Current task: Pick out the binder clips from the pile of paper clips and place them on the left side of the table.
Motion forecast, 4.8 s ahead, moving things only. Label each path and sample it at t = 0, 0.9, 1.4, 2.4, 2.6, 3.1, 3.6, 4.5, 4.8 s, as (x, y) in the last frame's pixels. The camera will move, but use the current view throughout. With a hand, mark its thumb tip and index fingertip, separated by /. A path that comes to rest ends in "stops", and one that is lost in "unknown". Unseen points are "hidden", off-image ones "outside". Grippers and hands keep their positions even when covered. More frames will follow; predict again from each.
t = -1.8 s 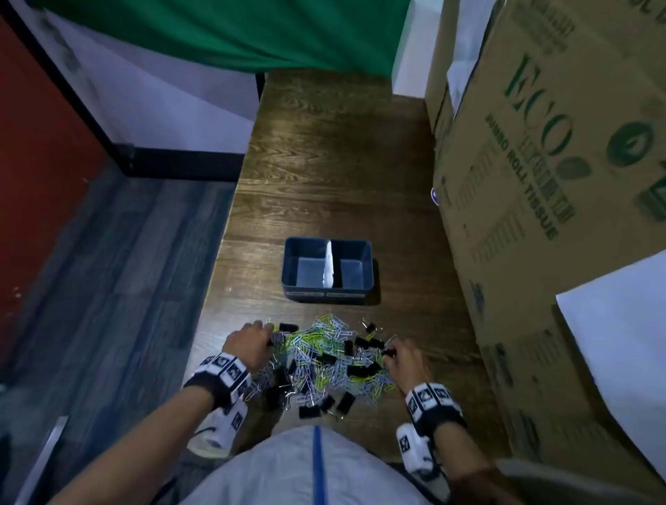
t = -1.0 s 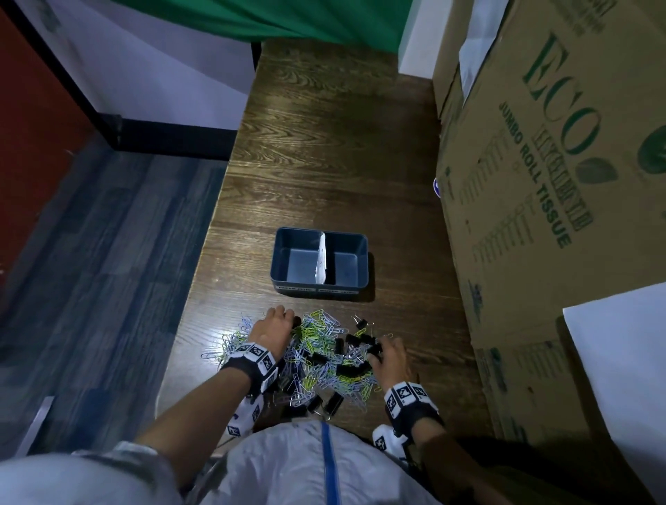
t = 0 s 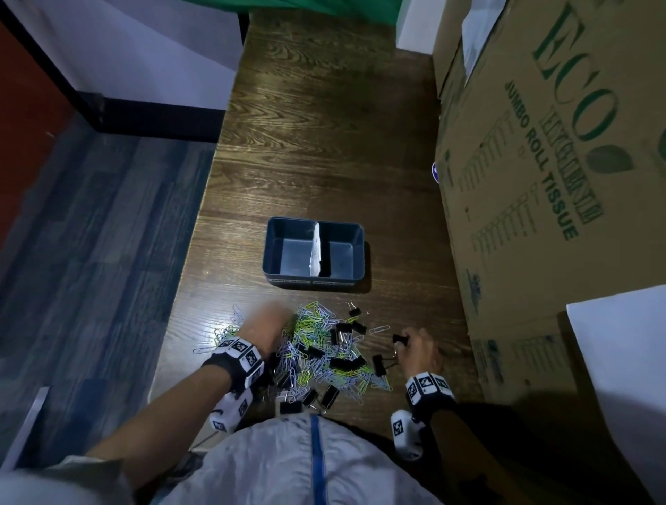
large black binder clip: (267, 308) (229, 291) (221, 296) stops
black binder clip: hidden hidden hidden hidden hidden (344, 332) (211, 311) (191, 326) (191, 326)
large black binder clip: hidden (246, 338) (246, 338) (246, 338) (246, 338) (246, 338) (246, 338) (246, 338) (267, 336)
small black binder clip: (355, 311) (355, 311) (375, 308) (392, 311) stops
black binder clip: (379, 364) (379, 364) (379, 364) (379, 364) (379, 364) (376, 367) (402, 350) (401, 372) (401, 372)
black binder clip: hidden hidden hidden hidden hidden hidden (355, 362) (340, 363) (337, 362)
left hand: (276, 332)/(290, 312) (228, 291)/(231, 287) (312, 329)/(310, 296) (324, 351)/(347, 323) (323, 350)/(348, 326) (334, 340)/(343, 324) (223, 313)/(218, 312) (245, 358)/(245, 353) (273, 349)/(272, 329)
right hand: (398, 346)/(401, 338) (364, 328)/(358, 315) (376, 330)/(373, 306) (379, 340)/(376, 326) (390, 339)/(385, 329) (369, 380)/(373, 362) (396, 358)/(402, 348) (341, 377)/(340, 349) (341, 372)/(337, 345)

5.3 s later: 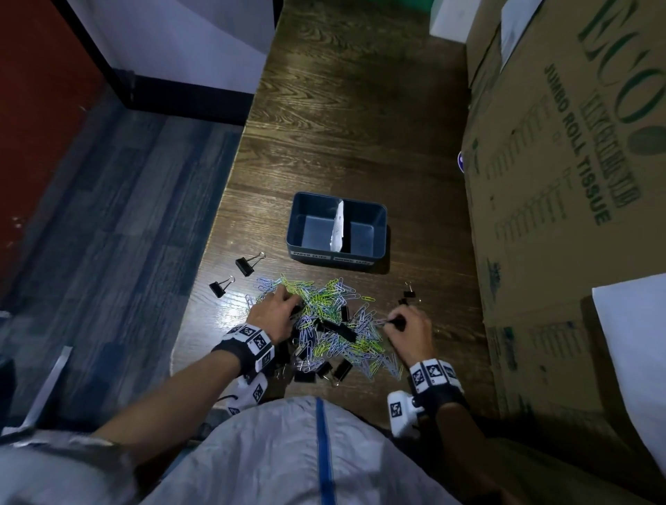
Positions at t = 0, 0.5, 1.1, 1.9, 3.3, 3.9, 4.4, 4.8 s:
large black binder clip: (297, 308) (296, 298) (226, 306) (228, 321) stops
black binder clip: (398, 323) (418, 330) (418, 330) (418, 330) hidden hidden hidden hidden
black binder clip: (347, 333) (347, 333) (361, 327) (403, 327) stops
black binder clip: (342, 370) (342, 370) (342, 370) (341, 372) (424, 317) (426, 326) (427, 334) hidden
large black binder clip: (269, 362) (269, 362) (269, 362) hidden (212, 292) (216, 298) (220, 303) (220, 303)
left hand: (290, 325)/(298, 299) (296, 303)/(296, 298) (217, 309)/(223, 300) (290, 371)/(304, 339) (216, 301)/(218, 289) (239, 312)/(239, 288) (317, 328)/(298, 297) (308, 296)/(283, 274)
right hand: (386, 327)/(387, 323) (355, 338)/(354, 324) (365, 339)/(366, 331) (344, 389)/(337, 364) (434, 320)/(427, 318) (399, 323)/(395, 310) (351, 343)/(359, 316) (348, 319)/(368, 294)

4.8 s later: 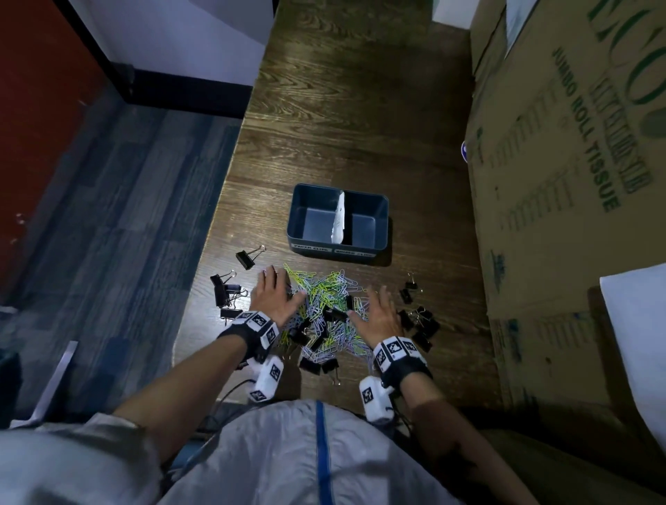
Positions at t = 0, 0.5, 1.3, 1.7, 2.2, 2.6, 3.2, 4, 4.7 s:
large black binder clip: (299, 336) (299, 336) (301, 339) (291, 317) (278, 289) (265, 269) stops
black binder clip: (338, 315) (338, 315) (338, 315) (336, 319) (363, 307) (411, 295) stops
small black binder clip: (350, 302) (350, 302) (350, 302) (350, 302) (350, 302) (350, 302) (350, 304) (354, 308) (400, 299)
left hand: (309, 288)/(284, 267) (292, 316)/(284, 295) (298, 347)/(302, 326) (305, 348)/(311, 324) (288, 299)/(285, 288) (268, 280)/(263, 262) (311, 324)/(323, 304) (327, 331)/(332, 308) (300, 313)/(310, 299)
right hand: (350, 311)/(370, 287) (370, 336)/(375, 309) (353, 335)/(348, 316) (339, 326)/(342, 307) (355, 311)/(353, 299) (410, 300)/(405, 290) (356, 314)/(349, 295) (355, 317)/(357, 293) (392, 301)/(392, 296)

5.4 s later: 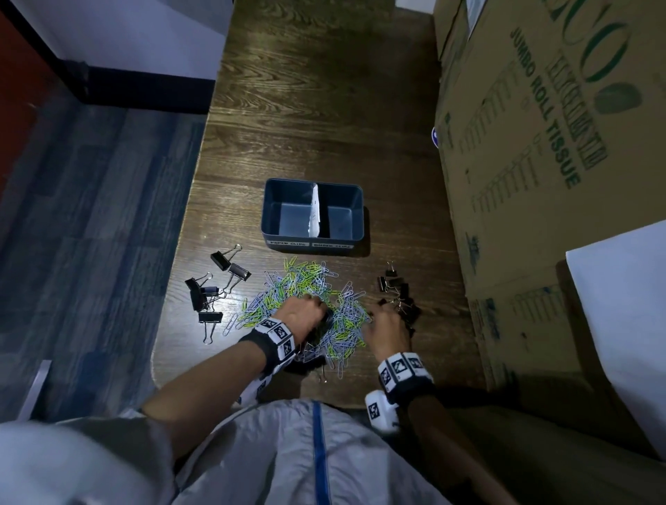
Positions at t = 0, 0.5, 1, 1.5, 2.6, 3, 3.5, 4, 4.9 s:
small black binder clip: (316, 362) (316, 362) (323, 350) (330, 336) (396, 288) hidden hidden hidden hidden
small black binder clip: hidden hidden (315, 310) (317, 314) (226, 276) stops
small black binder clip: hidden hidden hidden hidden (314, 326) (314, 326) (313, 327) (340, 319) (377, 295)
black binder clip: hidden hidden hidden hidden hidden hidden (291, 324) (285, 318) (307, 312)
left hand: (308, 325)/(317, 307) (298, 327)/(308, 303) (296, 336)/(322, 315) (303, 331)/(313, 307) (291, 336)/(299, 319) (289, 328)/(299, 302) (282, 329)/(291, 310) (271, 318)/(273, 311) (302, 324)/(304, 303)
right hand: (363, 324)/(365, 307) (322, 346)/(321, 338) (328, 354)/(323, 341) (338, 343)/(328, 335) (404, 299)/(392, 292) (349, 321)/(339, 311) (309, 347)/(309, 320) (333, 325)/(331, 318) (340, 333)/(332, 321)

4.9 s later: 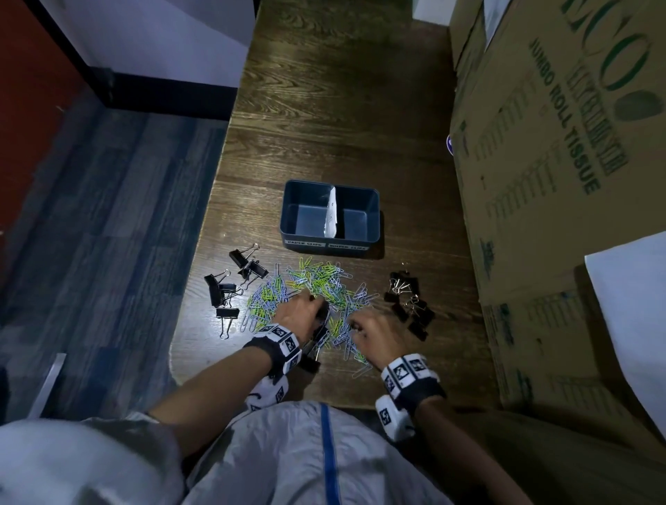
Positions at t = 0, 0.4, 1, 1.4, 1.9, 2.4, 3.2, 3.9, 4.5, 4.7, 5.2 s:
black binder clip: hidden hidden (332, 334) (334, 331) (339, 328) (352, 315) (373, 310) (400, 290) (416, 289) (427, 293) (437, 290)
black binder clip: (322, 311) (318, 311) (313, 313) (318, 314) (319, 307) (305, 312) (289, 305) (235, 271) stops
left hand: (316, 323)/(318, 303) (309, 322)/(314, 309) (304, 326)/(310, 305) (317, 326)/(312, 304) (307, 324)/(320, 304) (305, 302)/(311, 294) (279, 290)/(278, 290) (229, 266)/(226, 262) (243, 288)/(238, 265) (260, 308)/(264, 295) (301, 348)/(314, 328)
right hand: (354, 333)/(347, 321) (344, 343)/(331, 330) (327, 340)/(330, 327) (330, 334)/(332, 324) (345, 339)/(332, 325) (348, 320)/(345, 310) (361, 319)/(361, 305) (402, 297)/(396, 288) (415, 295)/(412, 286) (422, 297)/(419, 287) (330, 369)/(309, 353)

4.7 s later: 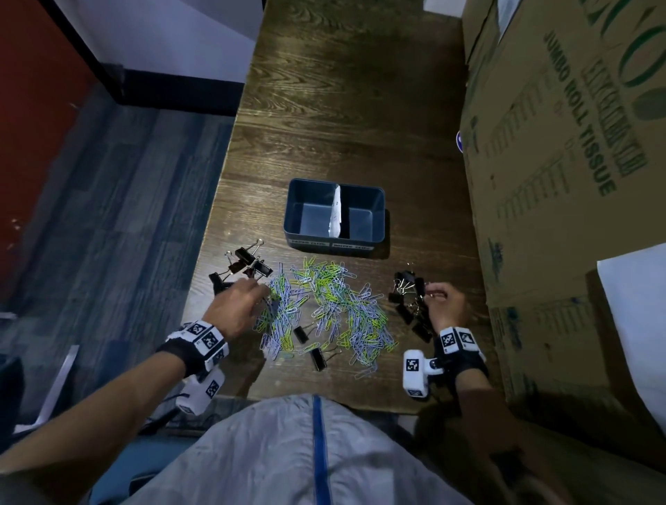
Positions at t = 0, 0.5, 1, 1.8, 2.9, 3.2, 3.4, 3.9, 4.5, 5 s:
pile of coloured paper clips: (325, 310) (325, 310) (325, 310) (325, 310) (319, 310) (318, 315) (322, 316) (329, 314) (341, 305) (336, 295)
large black binder clip: (317, 359) (319, 361) (318, 328) (221, 303) (212, 321) stops
small black binder clip: (301, 334) (310, 338) (320, 324) (404, 285) hidden hidden hidden hidden hidden hidden
left hand: (263, 307)/(267, 294) (303, 348)/(317, 328) (309, 337)/(317, 316) (233, 310)/(231, 297) (281, 348)/(284, 313) (291, 326)/(282, 288) (296, 329)/(277, 286) (315, 320)/(306, 283) (331, 292)/(318, 266) (329, 304)/(328, 279)
right hand: (427, 298)/(424, 288) (332, 369)/(311, 353) (332, 360)/(321, 349) (407, 295)/(410, 282) (379, 371)/(381, 331) (365, 364)/(361, 319) (368, 375)/(374, 327) (357, 332)/(374, 307) (344, 324)/(356, 290) (346, 303)/(340, 274)

